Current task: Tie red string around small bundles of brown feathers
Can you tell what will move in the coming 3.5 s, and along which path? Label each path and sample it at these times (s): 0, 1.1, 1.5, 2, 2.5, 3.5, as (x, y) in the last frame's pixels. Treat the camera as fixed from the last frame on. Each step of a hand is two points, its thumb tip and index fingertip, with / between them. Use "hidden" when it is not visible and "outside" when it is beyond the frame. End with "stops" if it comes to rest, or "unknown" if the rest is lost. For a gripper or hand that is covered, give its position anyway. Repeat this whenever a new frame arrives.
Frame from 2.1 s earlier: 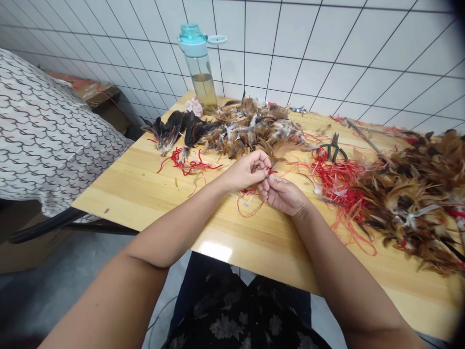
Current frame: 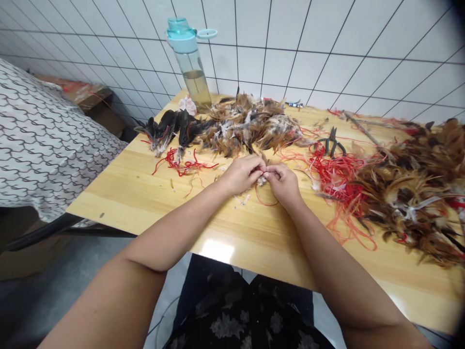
brown feather bundle tied with red string: (262, 173) (264, 172) (267, 170) (270, 167) (273, 169) (273, 171)
left hand: (260, 172)/(264, 174) (264, 172)/(265, 173) (263, 171)/(262, 174) (261, 178)/(261, 180) (260, 177)/(261, 180) (260, 181)/(261, 184)
right hand: (264, 174)/(261, 173) (267, 174)/(266, 175) (271, 172)/(268, 174) (279, 171)/(275, 171) (275, 183)/(280, 181) (283, 180)/(283, 181)

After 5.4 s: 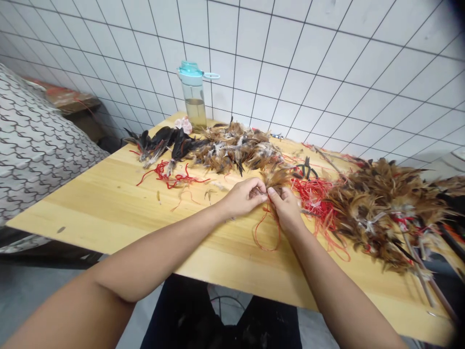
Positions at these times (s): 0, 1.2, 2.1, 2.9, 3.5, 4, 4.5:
brown feather bundle tied with red string: (275, 180) (266, 177) (266, 179) (327, 205) (375, 225) (378, 228) hidden
left hand: (265, 198)/(263, 194) (261, 186)/(257, 178) (242, 162)/(235, 165) (249, 175)/(244, 175) (252, 181)/(246, 181) (252, 178)/(247, 178) (263, 185)/(252, 184)
right hand: (268, 188)/(266, 188) (259, 194)/(263, 199) (258, 195)/(261, 199) unknown

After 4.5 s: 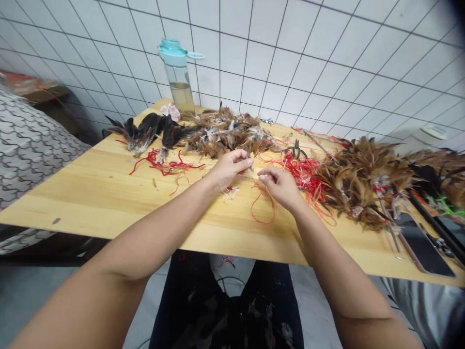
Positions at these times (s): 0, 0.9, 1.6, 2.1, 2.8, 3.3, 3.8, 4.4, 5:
left hand: (257, 162)/(247, 163) (211, 142)/(214, 140) (231, 118)/(217, 107) (246, 127)/(233, 124) (217, 114)/(214, 118) (232, 150)/(233, 149) (249, 159)/(242, 163) (236, 159)/(231, 159) (231, 149)/(226, 151)
right hand: (261, 177)/(258, 176) (255, 165)/(251, 171) (253, 167)/(250, 174) (252, 167)/(248, 174) (253, 166)/(249, 173) (253, 165)/(250, 171) (247, 169)/(244, 175) (252, 164)/(248, 170) (252, 164)/(248, 170)

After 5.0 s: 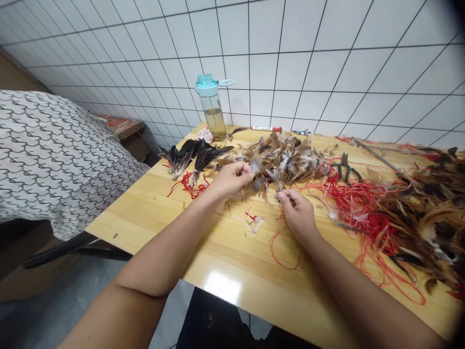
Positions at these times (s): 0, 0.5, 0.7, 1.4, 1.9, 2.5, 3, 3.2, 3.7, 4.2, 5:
small bunch of brown and grey feathers: (279, 185) (274, 183) (273, 183) (281, 178) (279, 179) (277, 182) (276, 183) (274, 183) (273, 184) (277, 181) (282, 176)
left hand: (254, 176)/(250, 178) (278, 197)/(271, 195) (278, 197)/(270, 194) (255, 179)/(255, 179) (267, 180)/(265, 182) (273, 190)/(273, 189) (274, 193)/(272, 192) (276, 195)/(271, 193) (274, 195)/(269, 195) (266, 174)/(270, 174) (270, 180)/(265, 181)
right hand: (279, 193)/(275, 199) (277, 195)/(272, 199) (275, 196)/(271, 201) (285, 189)/(280, 193) (282, 191)/(277, 196) (277, 194)/(273, 197) (275, 196)/(271, 201) (273, 198)/(269, 204) (272, 199)/(269, 206) unknown

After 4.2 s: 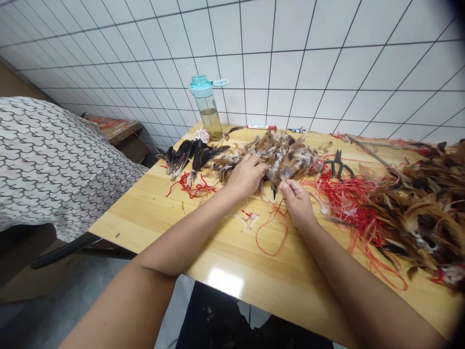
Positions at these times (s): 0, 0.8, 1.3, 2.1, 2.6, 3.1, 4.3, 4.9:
small bunch of brown and grey feathers: (270, 179) (276, 174) (275, 178) (289, 168) (292, 167) (294, 169) (273, 179) (270, 178)
left hand: (261, 173)/(264, 172) (264, 179)/(259, 180) (271, 185)/(265, 186) (253, 177)/(259, 176) (273, 163)/(279, 167) (265, 161)/(267, 163) (275, 189)/(267, 190) (271, 186)/(265, 187)

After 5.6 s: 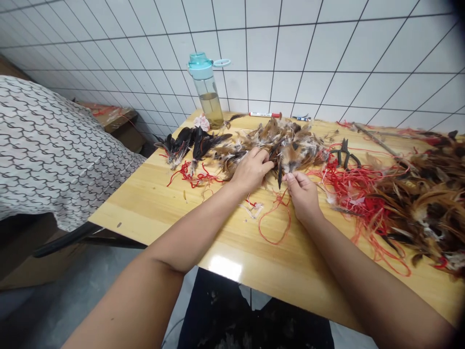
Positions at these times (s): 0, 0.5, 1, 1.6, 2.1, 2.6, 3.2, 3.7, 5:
small bunch of brown and grey feathers: (290, 159) (286, 161) (283, 165) (288, 160) (286, 161) (282, 168) (283, 168) (285, 166) (279, 168)
left hand: (269, 168)/(274, 169) (277, 169)/(271, 169) (278, 173)/(274, 173) (259, 172)/(266, 172) (266, 161)/(261, 160) (277, 176)/(272, 174) (278, 178)/(275, 172) (266, 169)/(267, 164) (259, 177)/(259, 177)
right hand: (288, 173)/(283, 181) (284, 175)/(279, 179) (277, 180)/(279, 188) (285, 174)/(281, 180) (283, 177)/(279, 182) (276, 182)/(279, 191) (277, 182)/(279, 190) (278, 180)/(281, 189) (276, 181)/(275, 188)

